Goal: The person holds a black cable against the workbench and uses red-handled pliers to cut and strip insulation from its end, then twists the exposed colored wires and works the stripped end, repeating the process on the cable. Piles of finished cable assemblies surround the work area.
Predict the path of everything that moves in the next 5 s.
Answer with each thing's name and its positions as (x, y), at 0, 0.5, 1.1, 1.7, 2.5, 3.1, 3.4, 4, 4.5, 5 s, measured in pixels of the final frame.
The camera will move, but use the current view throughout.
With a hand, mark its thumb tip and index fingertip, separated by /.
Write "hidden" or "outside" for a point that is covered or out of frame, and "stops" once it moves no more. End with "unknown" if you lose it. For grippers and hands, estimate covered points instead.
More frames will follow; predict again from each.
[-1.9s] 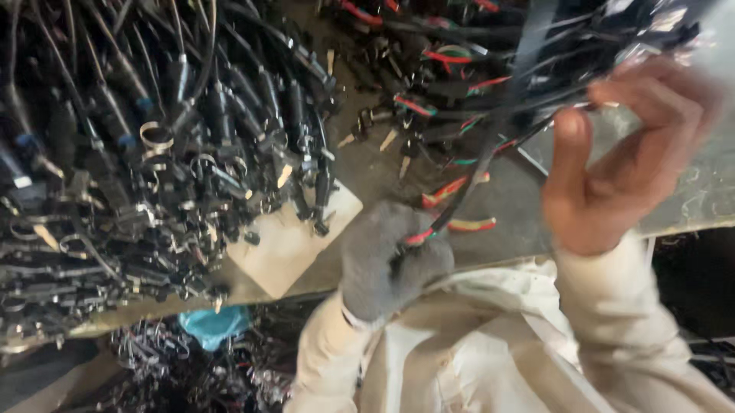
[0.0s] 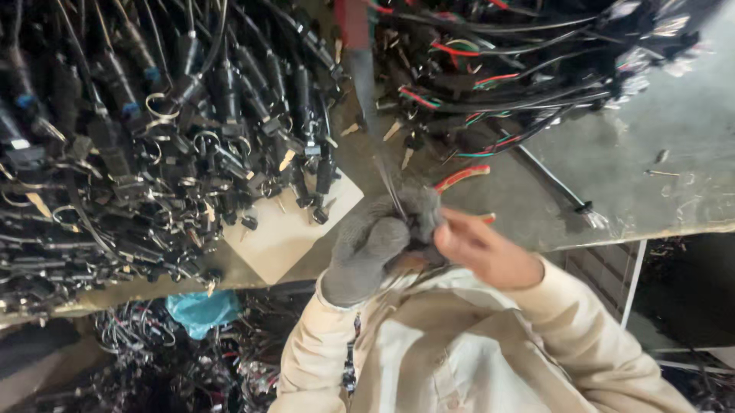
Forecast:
red-handled pliers: (451, 184) (451, 184) (451, 184) (451, 184) (438, 202) (459, 223) (453, 227) (445, 230) (469, 218) (471, 211)
black cable with key switch: (379, 161) (340, 236) (344, 197) (341, 280) (364, 134) (460, 174) (463, 176) (420, 162) (462, 171) (475, 173)
left hand: (397, 235)/(418, 214) (427, 242)/(401, 213) (429, 229)/(415, 203) (437, 286)/(441, 262) (405, 230)/(402, 190) (426, 274)/(420, 219) (420, 281)/(412, 217) (407, 254)/(383, 207) (421, 275)/(415, 213) (420, 273)/(423, 214)
right hand: (464, 192)/(426, 170) (443, 236)/(434, 206) (442, 229)/(431, 219) (441, 276)/(400, 253) (430, 227)/(450, 193) (449, 231)/(440, 203) (416, 234)/(442, 212) (438, 240)/(454, 222) (456, 191)/(479, 189) (459, 193)/(490, 195)

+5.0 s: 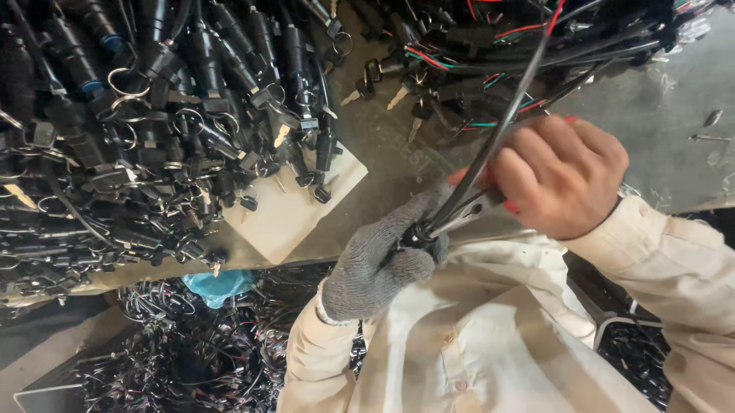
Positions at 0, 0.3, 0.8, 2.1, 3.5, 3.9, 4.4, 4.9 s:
red-handled pliers: (488, 197) (492, 196) (486, 180) (488, 185) (463, 214) (447, 211) (440, 204) (455, 169)
black cable with key switch: (491, 143) (477, 134) (482, 135) (471, 132) (476, 126) (468, 119) (468, 129) hidden
left hand: (430, 253)/(433, 188) (424, 255)/(426, 187) (420, 255)/(421, 193) (425, 241)/(422, 183) (410, 220)/(402, 184) (429, 251)/(409, 187) (409, 229)/(399, 172) unknown
right hand: (473, 165)/(508, 168) (471, 171)/(516, 166) (479, 136)/(504, 135) (512, 182)/(521, 163) (460, 225)/(468, 205) (423, 216)/(445, 198) (430, 218)/(444, 190) (485, 103)/(489, 74)

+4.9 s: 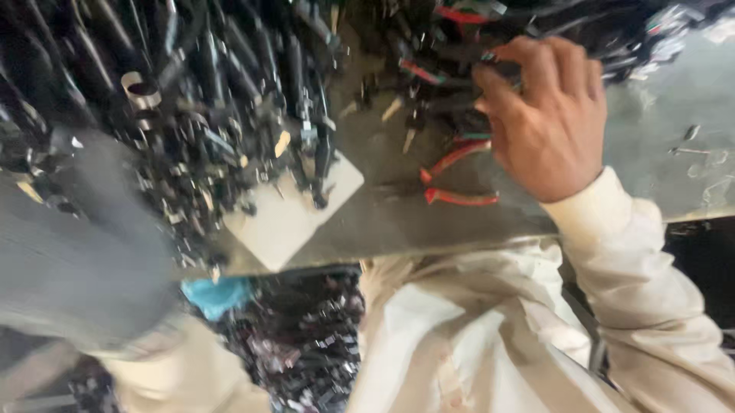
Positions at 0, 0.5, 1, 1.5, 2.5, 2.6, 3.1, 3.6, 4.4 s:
black cable with key switch: hidden (542, 128) (387, 251) (381, 216) (525, 253) (527, 226) (337, 179) (366, 261) (321, 216)
right hand: (478, 116)/(481, 89) (535, 129)/(553, 104) (436, 274)/(416, 256) (466, 258)/(463, 220) (675, 199)/(622, 222) (697, 171)/(625, 168) (439, 217)/(439, 178) (447, 215)/(437, 181) (432, 226)/(430, 188)

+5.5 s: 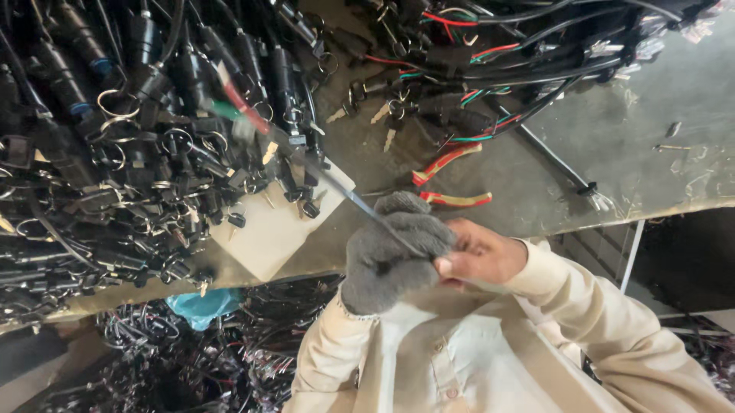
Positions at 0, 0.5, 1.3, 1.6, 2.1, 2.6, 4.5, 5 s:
red-handled pliers: (431, 186) (431, 186) (430, 217) (436, 221) (433, 226) (439, 224) (430, 182) (430, 182)
black cable with key switch: (362, 206) (357, 127) (500, 196) (494, 184) (451, 151) (453, 145) hidden hidden
left hand: (437, 273)/(440, 253) (373, 197)/(393, 173) (413, 275)/(409, 215) (398, 274)/(396, 205) (415, 254)/(378, 201) (399, 243)/(371, 200) (84, 199)/outside (419, 193)/(424, 169)
right hand: (442, 268)/(424, 271) (418, 253)/(424, 188) (427, 220)/(424, 194) (422, 214)/(439, 200) (424, 231)/(423, 199) (439, 230)/(448, 212) (492, 158)/(494, 126) (511, 118)/(518, 90)

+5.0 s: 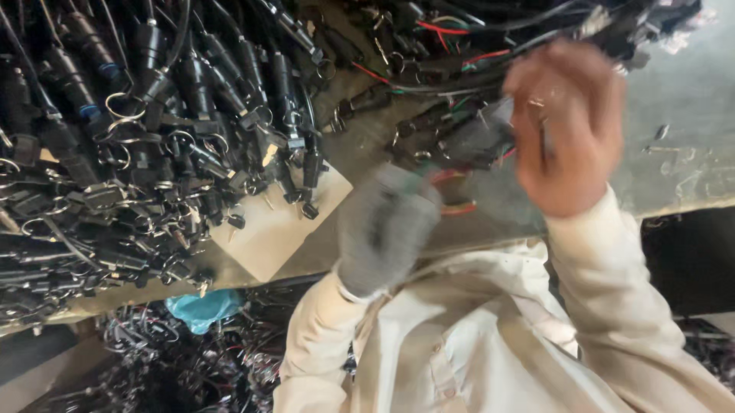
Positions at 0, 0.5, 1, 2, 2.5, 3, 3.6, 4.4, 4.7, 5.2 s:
red-handled pliers: (448, 193) (448, 193) (448, 193) (448, 193) (448, 193) (448, 193) (448, 193) (448, 193) (448, 193) (416, 149)
black cable with key switch: (471, 138) (481, 178) (438, 248) (535, 249) (337, 227) (315, 223) (321, 204) (355, 284) (355, 162) (326, 136)
left hand: (415, 194)/(420, 170) (434, 273)/(453, 246) (416, 209)/(439, 180) (471, 307)/(478, 275) (413, 212)/(395, 187) (432, 236)/(414, 218) (420, 228)/(403, 201) (439, 314)/(445, 283) (409, 233)/(417, 210) (348, 243)/(354, 205)
right hand: (504, 121)/(510, 93) (475, 225)/(448, 178) (459, 280)/(448, 256) (668, 257)/(662, 256) (434, 220)/(451, 181) (443, 223)/(430, 192) (430, 231)/(427, 198) (449, 293)/(413, 275) (427, 236)/(425, 199) (417, 170)/(440, 137)

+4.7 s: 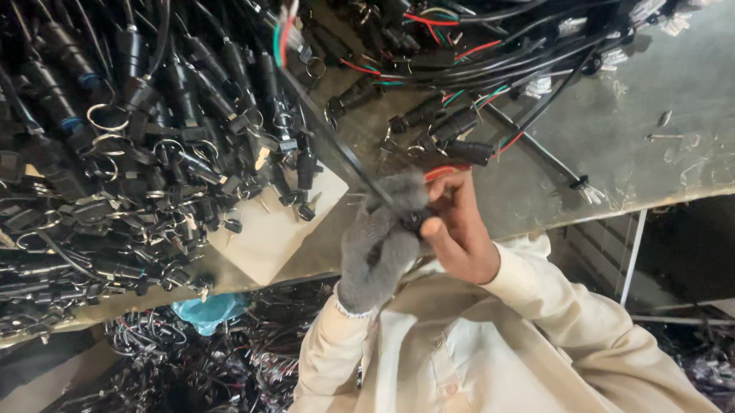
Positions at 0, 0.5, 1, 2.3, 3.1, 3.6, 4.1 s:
red-handled pliers: (436, 176) (409, 147) (408, 216) (419, 223) (400, 194) (412, 195) (412, 195)
black cable with key switch: (350, 161) (319, 136) (459, 163) (417, 146) hidden hidden hidden
black cable with key switch: (540, 117) (540, 117) (540, 117) (540, 117) (540, 117) (532, 142) (411, 177)
left hand: (406, 231)/(415, 208) (345, 243)/(351, 204) (410, 267)/(388, 210) (399, 242)/(361, 201) (209, 238)/(149, 222) (480, 216)/(450, 153) (343, 252)/(360, 232)
right hand: (426, 233)/(423, 195) (414, 166)/(436, 132) (417, 220)/(421, 196) (412, 240)/(426, 211) (393, 224)/(396, 169) (559, 141)/(532, 115) (515, 109)/(594, 23)

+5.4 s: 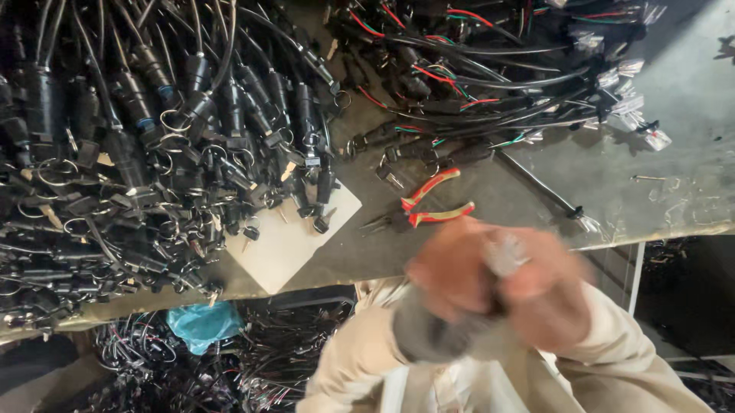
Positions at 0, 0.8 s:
black cable with key switch: (494, 293) (349, 214)
left hand: (486, 306)/(496, 298) (413, 230)/(403, 206)
right hand: (595, 255)/(525, 263) (434, 250)/(424, 223)

